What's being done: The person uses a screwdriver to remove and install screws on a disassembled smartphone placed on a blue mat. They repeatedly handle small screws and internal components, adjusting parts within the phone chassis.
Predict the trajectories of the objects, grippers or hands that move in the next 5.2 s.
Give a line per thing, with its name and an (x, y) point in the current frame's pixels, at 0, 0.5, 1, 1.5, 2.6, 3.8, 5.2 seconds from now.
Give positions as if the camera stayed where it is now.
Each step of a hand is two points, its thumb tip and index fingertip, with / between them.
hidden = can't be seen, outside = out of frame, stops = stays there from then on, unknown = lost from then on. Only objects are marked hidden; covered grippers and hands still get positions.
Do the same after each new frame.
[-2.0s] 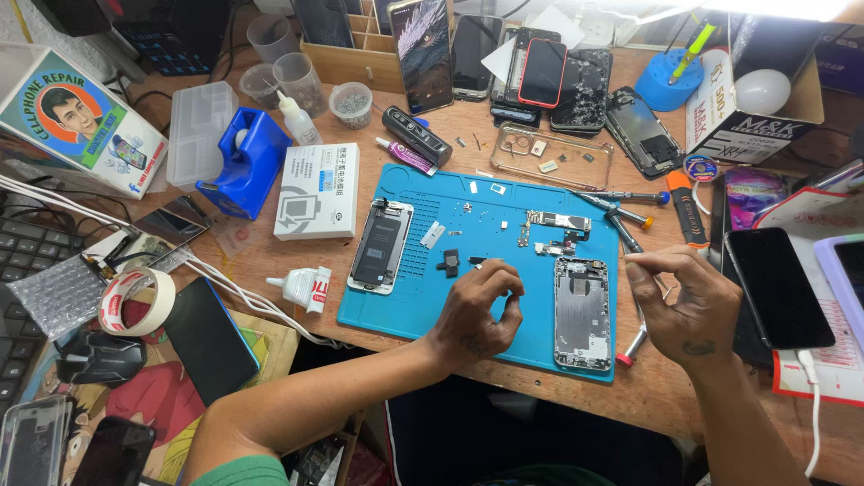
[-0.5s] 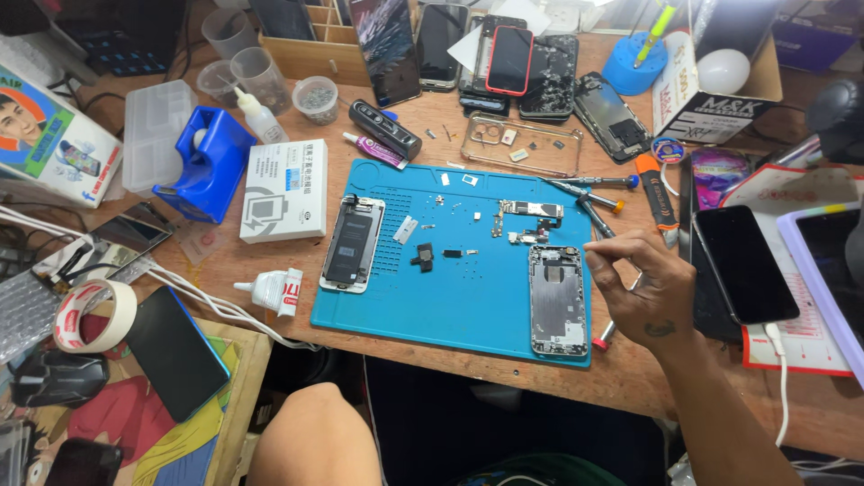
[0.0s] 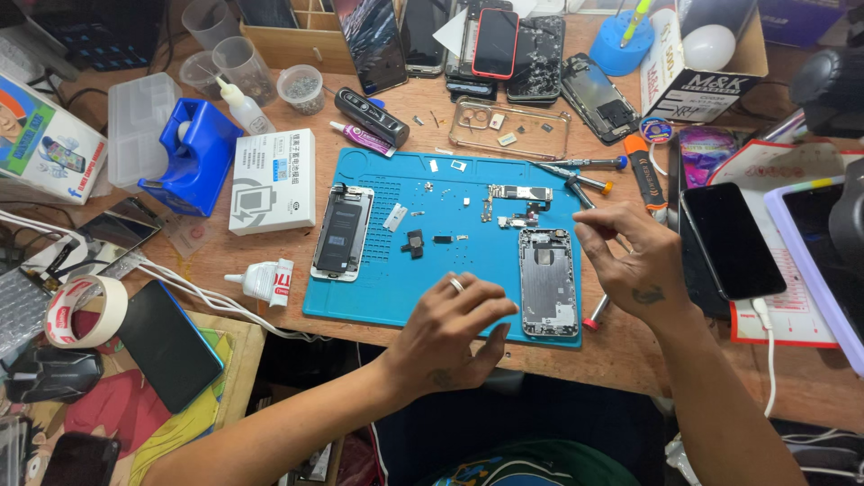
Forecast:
silver phone chassis: (548, 283) (548, 283) (542, 283) (537, 289) (530, 286) (532, 276) (524, 281)
black charging port flex cable: (520, 219) (520, 219) (520, 219) (520, 219) (541, 215) (543, 284) (525, 313)
left hand: (503, 329)/(511, 310) (512, 354)/(525, 320) (507, 354)/(521, 327) (505, 356)/(525, 329) (513, 349)/(510, 328) (504, 321)/(501, 307) (504, 335)/(497, 308)
right hand: (578, 228)/(581, 215) (566, 237)/(568, 216) (564, 239)/(568, 225) (554, 245)/(553, 226) (571, 202)/(576, 195) (575, 277)/(577, 268) (553, 306)/(554, 297)

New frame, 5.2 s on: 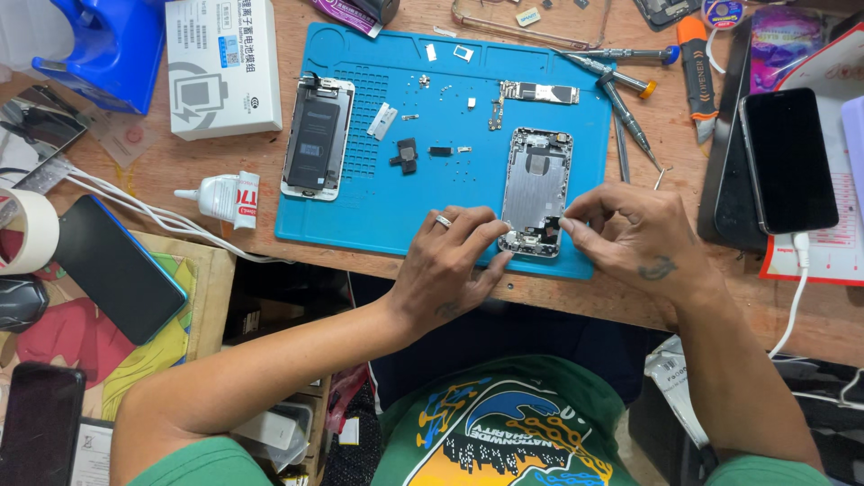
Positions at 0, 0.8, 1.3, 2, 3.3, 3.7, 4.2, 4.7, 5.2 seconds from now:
black charging port flex cable: (535, 234) (533, 236) (533, 237) (532, 241) (522, 246) (522, 248) (527, 248) stops
left hand: (506, 257)/(501, 227) (500, 254)/(506, 234) (503, 252)/(503, 238) (502, 258)/(496, 245) (492, 267)/(495, 256) (492, 267)/(494, 256) (493, 268)/(493, 257) (494, 269)/(510, 238) (497, 276)/(517, 243)
right hand: (566, 226)/(569, 214) (561, 245)/(564, 226) (549, 240)/(551, 213) (550, 239)/(553, 205) (516, 254)/(508, 241) (519, 257)/(509, 244) (522, 263)/(505, 251) (549, 238)/(532, 220) (554, 246)/(537, 238)

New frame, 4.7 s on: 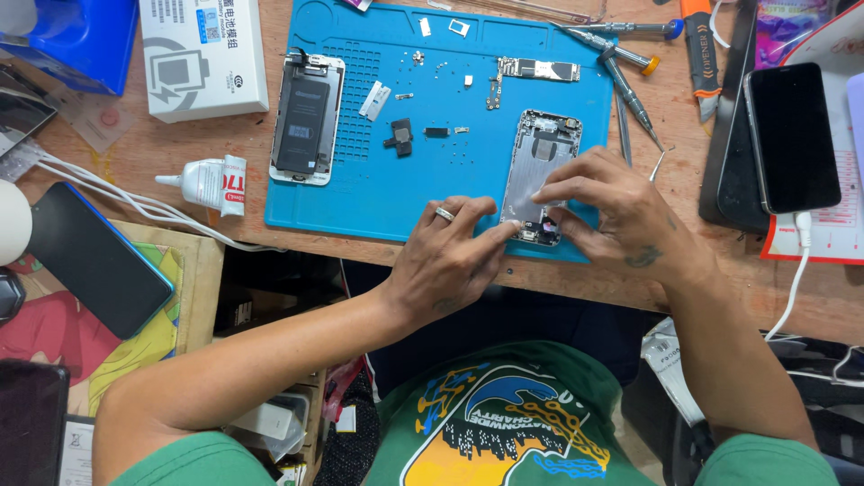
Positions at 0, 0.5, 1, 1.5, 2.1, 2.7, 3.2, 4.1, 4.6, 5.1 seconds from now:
red-capped precision screwdriver: (653, 173) (653, 173) (653, 173) (653, 173) (653, 173) (673, 235) (493, 120) (521, 105) (552, 97) (519, 109)
left hand: (497, 253)/(515, 221) (501, 260)/(523, 226) (501, 259)/(522, 229) (498, 259)/(516, 235) (511, 265)/(528, 234) (501, 261)/(523, 228) (496, 271)/(523, 229) (493, 267)/(527, 226) (491, 269)/(524, 226) (492, 267)/(514, 230)
right hand: (554, 221)/(539, 202) (560, 228)/(543, 221) (552, 235)/(546, 214) (544, 240)/(539, 205) (684, 154)/(687, 136) (661, 260)/(655, 240) (528, 152)/(562, 73) (523, 145)/(561, 87) (552, 134)/(587, 95) (519, 143)/(553, 105)

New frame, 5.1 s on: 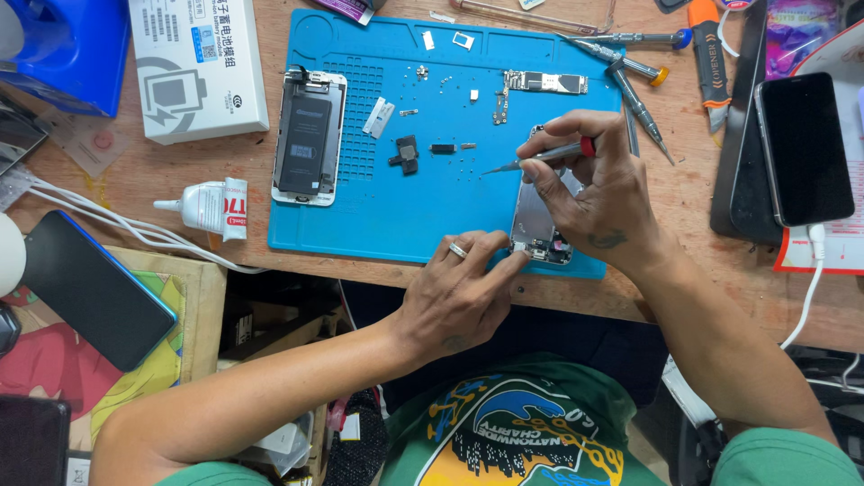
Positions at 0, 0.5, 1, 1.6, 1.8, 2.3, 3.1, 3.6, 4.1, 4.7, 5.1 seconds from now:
red-capped precision screwdriver: (544, 158) (556, 166) (527, 196) (523, 201) (525, 203) (694, 192) (661, 254) (653, 261) (629, 264) (580, 271) (584, 276)
left hand: (500, 287)/(523, 251) (483, 240)/(473, 232) (477, 220)/(469, 216) (476, 222)/(468, 220) (480, 224)/(472, 218) (527, 282)/(536, 254) (524, 288)/(557, 259) (518, 286)/(555, 264) (519, 285)/(557, 263) (521, 280)/(532, 259) (520, 281)/(531, 261)
right hand: (527, 165)/(561, 128) (538, 169)/(572, 130) (542, 185)/(579, 142) (539, 186)/(574, 142) (542, 190)/(576, 143) (650, 200)/(714, 156) (626, 269)/(666, 235) (616, 275)/(654, 239) (605, 276)/(638, 239) (576, 290)/(591, 246) (588, 278)/(606, 260)

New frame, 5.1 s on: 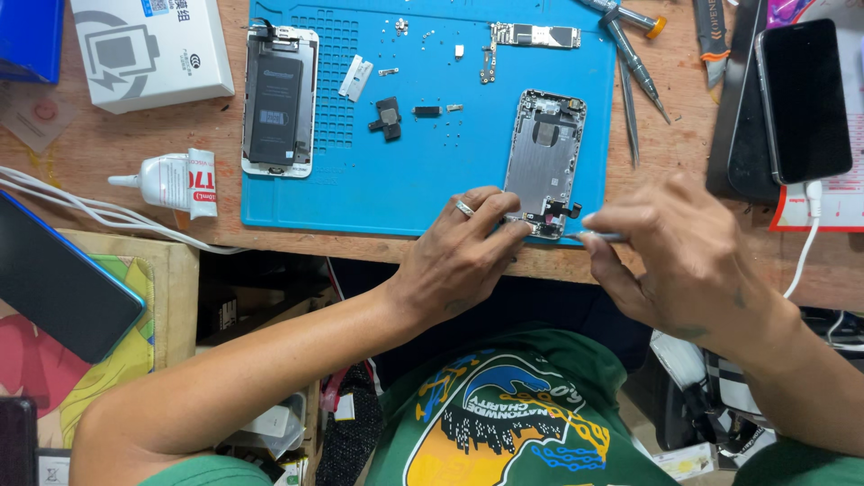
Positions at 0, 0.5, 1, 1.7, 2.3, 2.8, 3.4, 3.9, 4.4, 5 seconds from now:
red-capped precision screwdriver: (607, 236) (613, 237) (606, 243) (651, 127) (556, 103) (540, 112) (528, 118) (533, 118) (569, 119) (563, 125)
left hand: (513, 249)/(524, 227) (509, 251)/(526, 228) (503, 249)/(527, 223) (495, 255)/(518, 223) (494, 256)/(514, 215) (495, 255)/(512, 215) (495, 251)/(512, 212) (497, 244)/(506, 212) (479, 178)/(461, 160) (474, 176)/(468, 174)
right hand: (585, 243)/(607, 222) (579, 249)/(616, 216) (584, 255)/(618, 230) (613, 139)/(698, 80) (533, 119)/(577, 63) (522, 126)/(556, 69) (510, 134)/(539, 81) (513, 132)/(542, 77) (555, 129)/(596, 64) (549, 138)/(587, 70)

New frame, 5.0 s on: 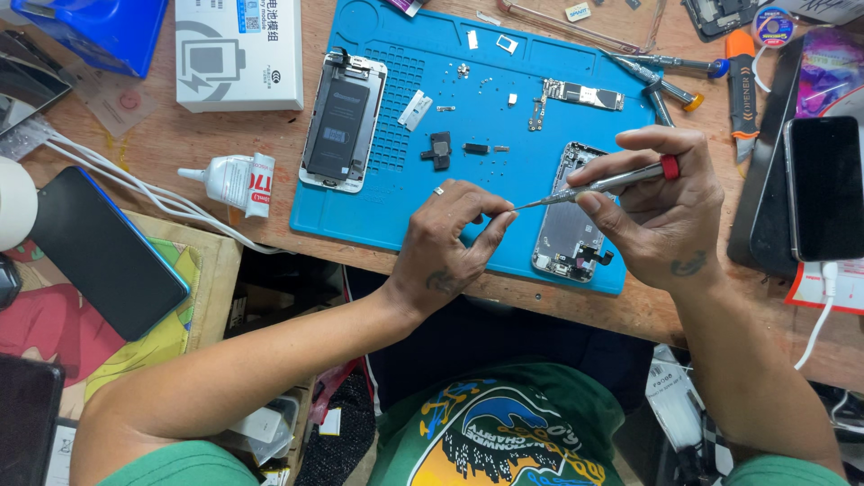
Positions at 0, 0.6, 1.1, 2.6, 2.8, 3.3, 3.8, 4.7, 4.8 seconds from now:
red-capped precision screwdriver: (601, 185) (602, 185) (606, 184) (603, 186) (603, 185) (601, 188) (600, 189) (676, 224) (696, 250)
left hand: (513, 219)/(507, 216) (513, 220)/(504, 217) (514, 221)/(506, 216) (509, 218)/(505, 211) (509, 220)/(505, 212) (508, 220)/(503, 217) (509, 220)/(502, 217) (530, 245)/(527, 232) (538, 264)/(548, 241)
right hand: (586, 195)/(628, 141) (588, 193)/(631, 143) (592, 190)/(634, 137) (588, 191)/(634, 144) (589, 190)/(632, 144) (586, 196)/(631, 149) (586, 196)/(631, 145) (645, 227)/(719, 178) (669, 253)/(745, 211)

